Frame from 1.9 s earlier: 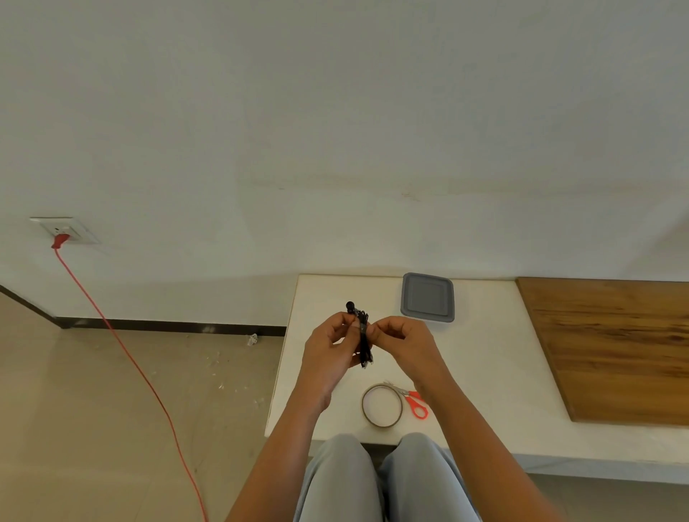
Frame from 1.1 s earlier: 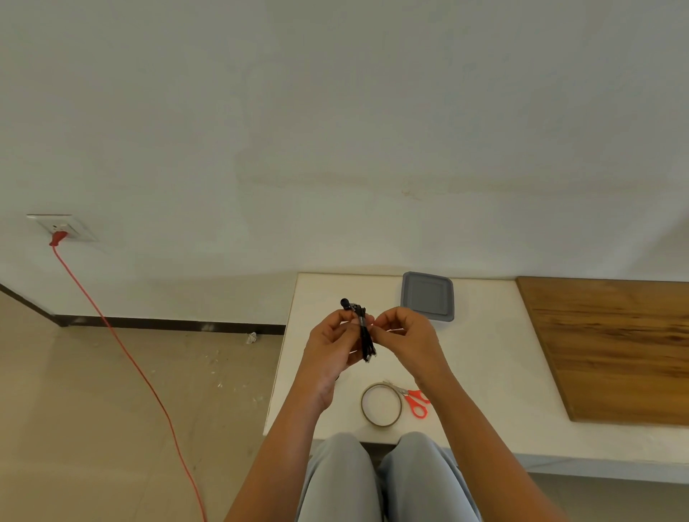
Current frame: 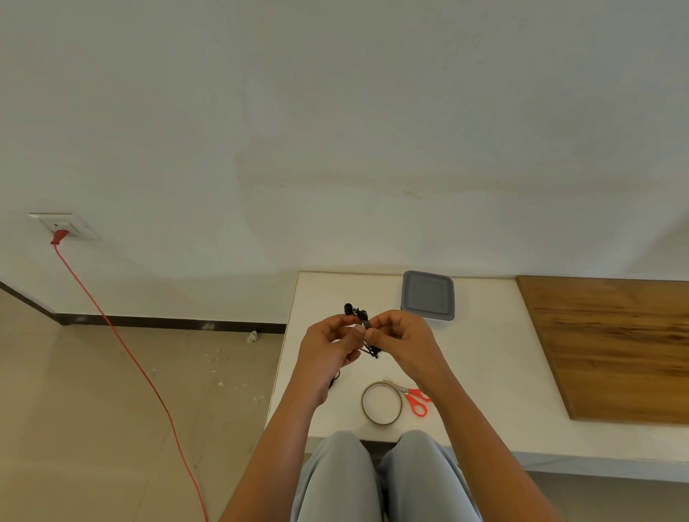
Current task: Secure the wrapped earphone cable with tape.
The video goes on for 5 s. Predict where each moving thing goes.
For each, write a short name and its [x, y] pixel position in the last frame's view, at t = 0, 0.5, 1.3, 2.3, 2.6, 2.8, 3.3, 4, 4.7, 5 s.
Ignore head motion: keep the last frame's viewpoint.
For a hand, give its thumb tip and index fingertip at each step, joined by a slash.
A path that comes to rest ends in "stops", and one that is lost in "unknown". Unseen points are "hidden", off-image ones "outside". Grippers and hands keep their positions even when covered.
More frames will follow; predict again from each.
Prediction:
black coiled earphones with tape: [364, 327] [368, 325] [368, 327] [365, 324] [360, 320] [355, 317] [354, 317] [353, 317] [360, 329] [358, 333]
left hand: [361, 328]/[362, 319] [362, 321]/[367, 330] [365, 319]/[366, 321] [359, 314]/[360, 308] [355, 314]/[355, 308] [353, 316]/[354, 311] [349, 319]/[352, 319] [360, 331]/[359, 319] [349, 335]/[358, 330] [350, 336]/[354, 334]
right hand: [364, 330]/[367, 328] [374, 336]/[366, 329] [380, 314]/[373, 322] [371, 316]/[362, 322] [360, 318]/[353, 330] [354, 325]/[352, 337] [356, 334]/[359, 333] [366, 317]/[366, 340] [378, 329]/[366, 332] [374, 339]/[368, 333]

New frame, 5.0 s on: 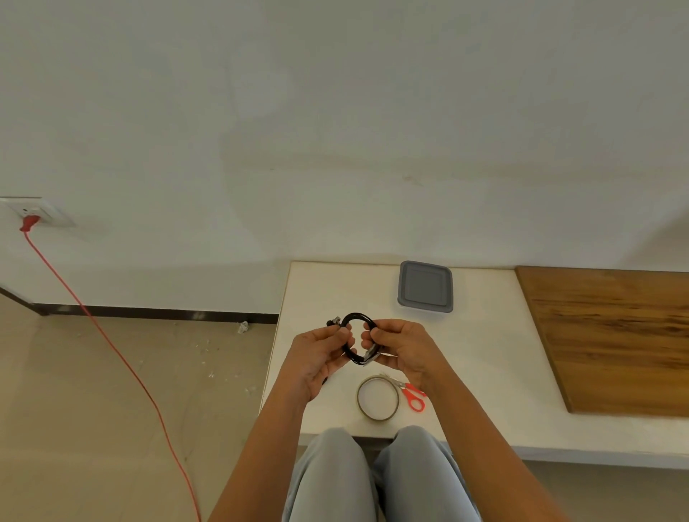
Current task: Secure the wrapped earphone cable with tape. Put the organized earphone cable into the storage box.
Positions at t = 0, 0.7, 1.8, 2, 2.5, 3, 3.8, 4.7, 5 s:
black coiled earphones with tape: [360, 338] [366, 339] [340, 321] [338, 321] [351, 315] stops
gray square lid: [425, 286] [425, 286] [425, 286] [425, 286] [425, 286] [417, 294] [395, 322] [448, 324] [448, 324]
clear plastic storage box: [425, 299] [425, 299] [425, 299] [425, 299] [425, 299] [417, 305] [395, 329] [392, 316] [392, 316]
left hand: [346, 332]/[350, 330] [353, 335]/[357, 334] [335, 330]/[333, 323] [331, 330]/[329, 321] [350, 318]/[347, 310] [368, 326]/[368, 320] [357, 343]/[359, 344] [334, 334]/[335, 328] [312, 338]/[313, 327]
right hand: [372, 335]/[365, 329] [369, 340]/[370, 339] [363, 335]/[356, 332] [364, 339]/[357, 334] [397, 308]/[402, 291] [393, 320]/[402, 302] [376, 346]/[382, 331] [452, 327]/[454, 313] [353, 328]/[348, 325]

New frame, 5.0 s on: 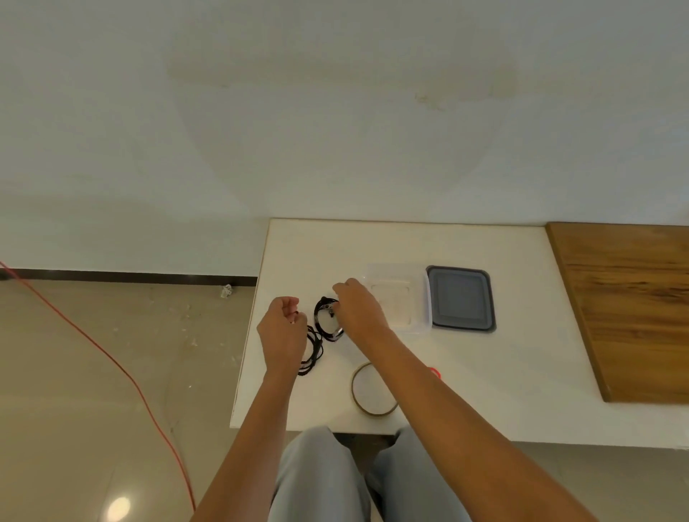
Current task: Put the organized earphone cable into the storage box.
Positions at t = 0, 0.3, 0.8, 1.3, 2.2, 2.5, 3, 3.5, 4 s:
black coiled earphones with tape: [327, 319] [313, 319] [370, 285] [394, 309] [399, 314] [399, 314] [399, 314] hidden hidden
black coiled earphones: [311, 350] [311, 350] [306, 347] [320, 334] [399, 308] [396, 306] [396, 306] hidden hidden
gray square lid: [461, 298] [461, 298] [461, 298] [461, 298] [461, 298] [461, 298] [460, 298] [412, 283] [397, 293]
left hand: [295, 318]/[295, 303] [292, 335]/[288, 318] [299, 352]/[282, 342] [299, 328]/[299, 323] [386, 288]/[390, 287] [376, 285]/[379, 275] [359, 308]/[357, 306] [364, 307]/[362, 303] [368, 307]/[362, 305]
right hand: [346, 304]/[339, 299] [346, 313]/[332, 314] [393, 278]/[393, 285] [412, 299]/[412, 305] [414, 289]/[410, 292] [417, 278]/[414, 282] [466, 312]/[490, 312] [386, 304]/[402, 273] [411, 297]/[424, 281]

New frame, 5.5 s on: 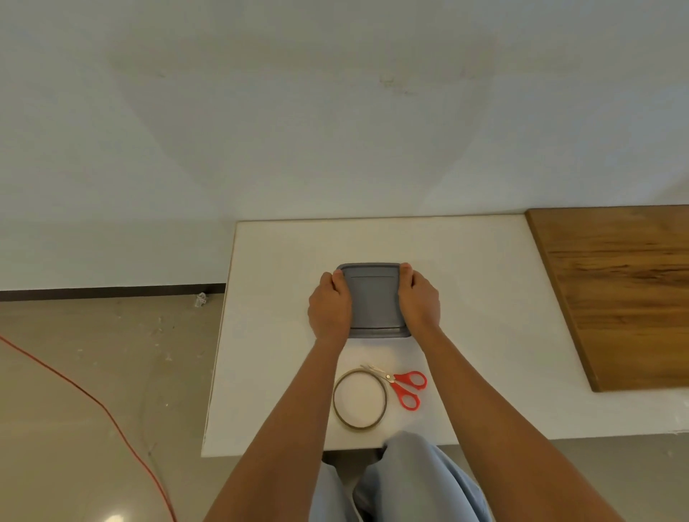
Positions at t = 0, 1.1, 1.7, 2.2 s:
gray square lid: [374, 299] [368, 255] stops
clear plastic storage box: [374, 312] [367, 270] stops
roll of tape: [360, 399] [360, 399] [373, 400] [411, 335]
red-handled scissors: [401, 384] [401, 384] [404, 380] [439, 272]
left hand: [333, 272]/[341, 292] [334, 266]/[322, 262] [349, 398]/[345, 387] [392, 343]/[383, 339]
right hand: [409, 263]/[398, 291] [410, 264]/[414, 251] [407, 398]/[410, 368] [434, 279]/[444, 277]

